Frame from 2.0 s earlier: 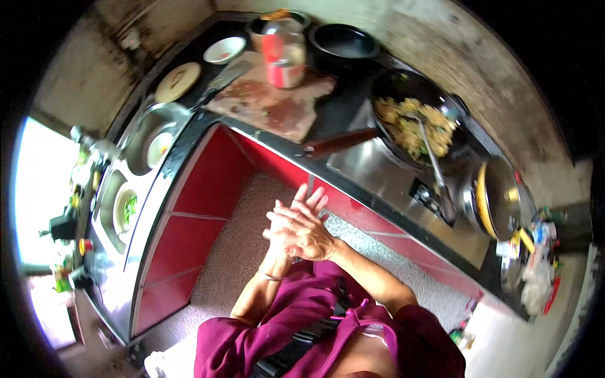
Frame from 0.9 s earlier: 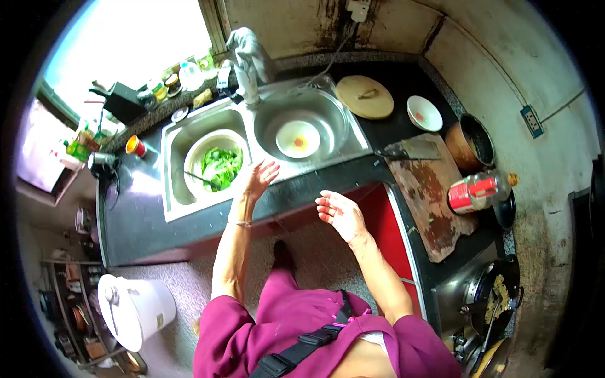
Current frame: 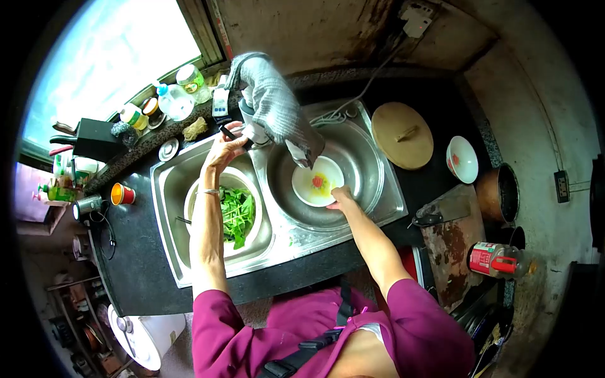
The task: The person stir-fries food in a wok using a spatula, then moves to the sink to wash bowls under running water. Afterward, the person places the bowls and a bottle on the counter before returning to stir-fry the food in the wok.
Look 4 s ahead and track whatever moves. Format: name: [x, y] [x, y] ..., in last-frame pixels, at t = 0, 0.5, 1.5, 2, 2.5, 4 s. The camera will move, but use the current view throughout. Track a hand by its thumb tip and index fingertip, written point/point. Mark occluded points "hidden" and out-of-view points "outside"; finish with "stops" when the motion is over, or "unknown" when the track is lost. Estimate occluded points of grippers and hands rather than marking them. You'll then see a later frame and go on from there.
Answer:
white bowl with red flower print: [318, 181] [315, 182] [311, 182] [305, 189] [309, 187] [309, 182]
left hand: [244, 139]/[242, 125] [252, 145]/[241, 138] [294, 186]/[299, 185] [285, 182]/[291, 184] [293, 182]/[295, 178] [289, 187]/[293, 188]
right hand: [329, 193]/[330, 190] [333, 194]/[331, 190] [323, 201]/[329, 186] [319, 212]/[315, 200] [317, 195]/[319, 185] [324, 201]/[323, 189]

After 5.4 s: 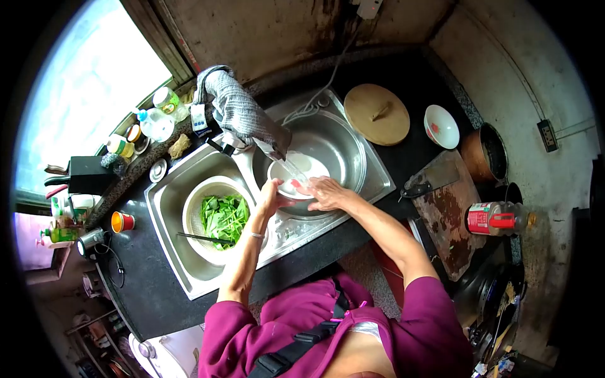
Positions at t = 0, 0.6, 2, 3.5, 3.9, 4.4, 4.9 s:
black stove knob: hidden hidden hidden [468, 329] [474, 334] [475, 336] [470, 356]
left hand: [281, 183]/[285, 184] [293, 183]/[299, 182] [278, 186]/[282, 181] [302, 195]/[305, 184] [282, 186]/[287, 179] [290, 193]/[296, 183] [296, 202]/[299, 188]
right hand: [312, 208]/[299, 188] [314, 190]/[316, 189] [318, 190]/[308, 181] [470, 328]/[475, 325] [476, 331]/[474, 334] [477, 336]/[471, 341] [349, 243]/[348, 227]

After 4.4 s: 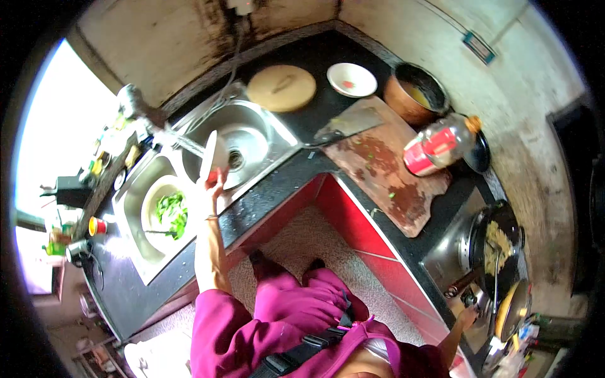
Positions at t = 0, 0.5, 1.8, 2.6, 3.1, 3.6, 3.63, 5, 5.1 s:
white bowl with red flower print: [214, 159] [213, 157] [201, 162] [188, 169] [160, 186] [171, 194] [172, 193] [147, 192] [131, 206]
black stove knob: [472, 304] [378, 313] hidden hidden hidden hidden hidden hidden hidden
left hand: [207, 172]/[214, 164] [207, 176]/[213, 166] [196, 144]/[194, 142] [142, 168]/[142, 167] [132, 175]/[137, 171] [149, 137]/[153, 134] [149, 136]/[153, 134] [131, 180]/[138, 173] [118, 211]/[134, 204]
right hand: [475, 305]/[469, 312] [220, 185]/[217, 171] [200, 166]/[200, 165] [194, 170]/[195, 169] [167, 206]/[161, 197] [180, 217]/[181, 217] [181, 217]/[181, 217] [155, 210]/[157, 209] [142, 226]/[142, 226]

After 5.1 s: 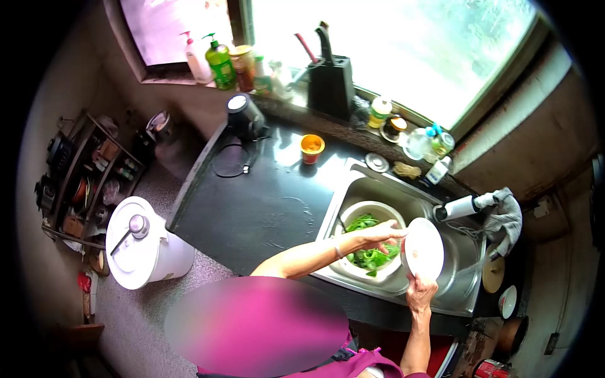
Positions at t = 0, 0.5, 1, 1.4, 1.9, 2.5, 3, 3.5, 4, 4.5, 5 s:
white bowl with red flower print: [423, 250] [194, 144] [152, 98] [159, 64] [170, 48] [167, 48] [166, 56] [165, 49] [166, 90] [303, 236] [384, 276]
left hand: [407, 232]/[397, 226] [180, 157]/[193, 149] [144, 110]/[153, 102] [152, 72]/[161, 67] [162, 55]/[170, 49] [159, 55]/[169, 50] [159, 62]/[168, 57] [157, 56]/[167, 51] [152, 102]/[159, 94] [273, 223]/[286, 224] [372, 264]/[377, 267]
right hand: [413, 276]/[416, 278] [201, 192]/[189, 159] [163, 91]/[168, 67] [174, 44]/[175, 31] [183, 42]/[180, 34] [185, 40]/[177, 27] [189, 73]/[191, 59] [188, 115]/[186, 102] [154, 127]/[156, 111] [250, 258]/[265, 238] [368, 287]/[383, 284]

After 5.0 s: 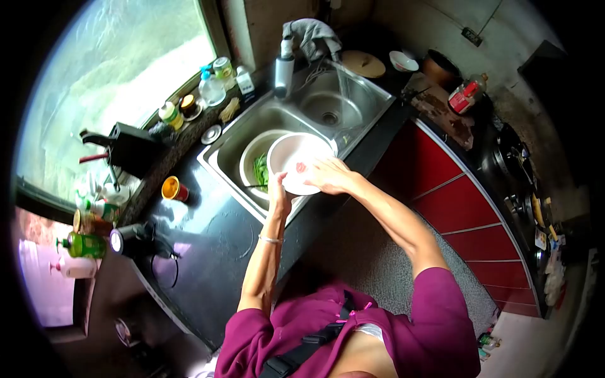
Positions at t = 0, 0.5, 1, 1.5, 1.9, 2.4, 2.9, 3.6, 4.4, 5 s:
white bowl with red flower print: [301, 163] [329, 127] [337, 104] [326, 106] [329, 104] [336, 105] [332, 105] [333, 109] [331, 99] [332, 108]
left hand: [283, 171]/[291, 168] [312, 132]/[313, 131] [324, 108]/[327, 108] [313, 109]/[316, 112] [318, 106]/[316, 107] [325, 108]/[326, 110] [323, 106]/[323, 110] [320, 111]/[325, 115] [321, 98]/[317, 101] [322, 109]/[318, 109]
right hand: [302, 182]/[309, 167] [334, 151]/[334, 151] [329, 114]/[323, 113] [331, 112]/[329, 115] [338, 115]/[334, 117] [329, 121]/[323, 123] [339, 121]/[331, 120] [327, 120]/[324, 125] [343, 111]/[335, 111] [351, 118]/[340, 107]

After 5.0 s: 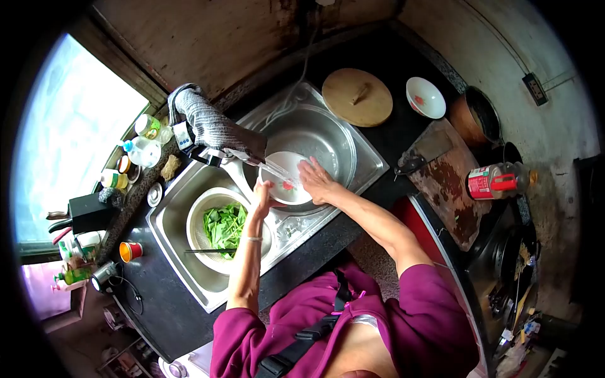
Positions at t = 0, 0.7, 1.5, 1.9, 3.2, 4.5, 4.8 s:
right hand: [310, 194]/[301, 174] [304, 194]/[308, 192] [276, 191]/[275, 190] [277, 192]/[277, 193] [307, 189]/[287, 177] [286, 190]/[282, 183] [278, 208]/[270, 200]

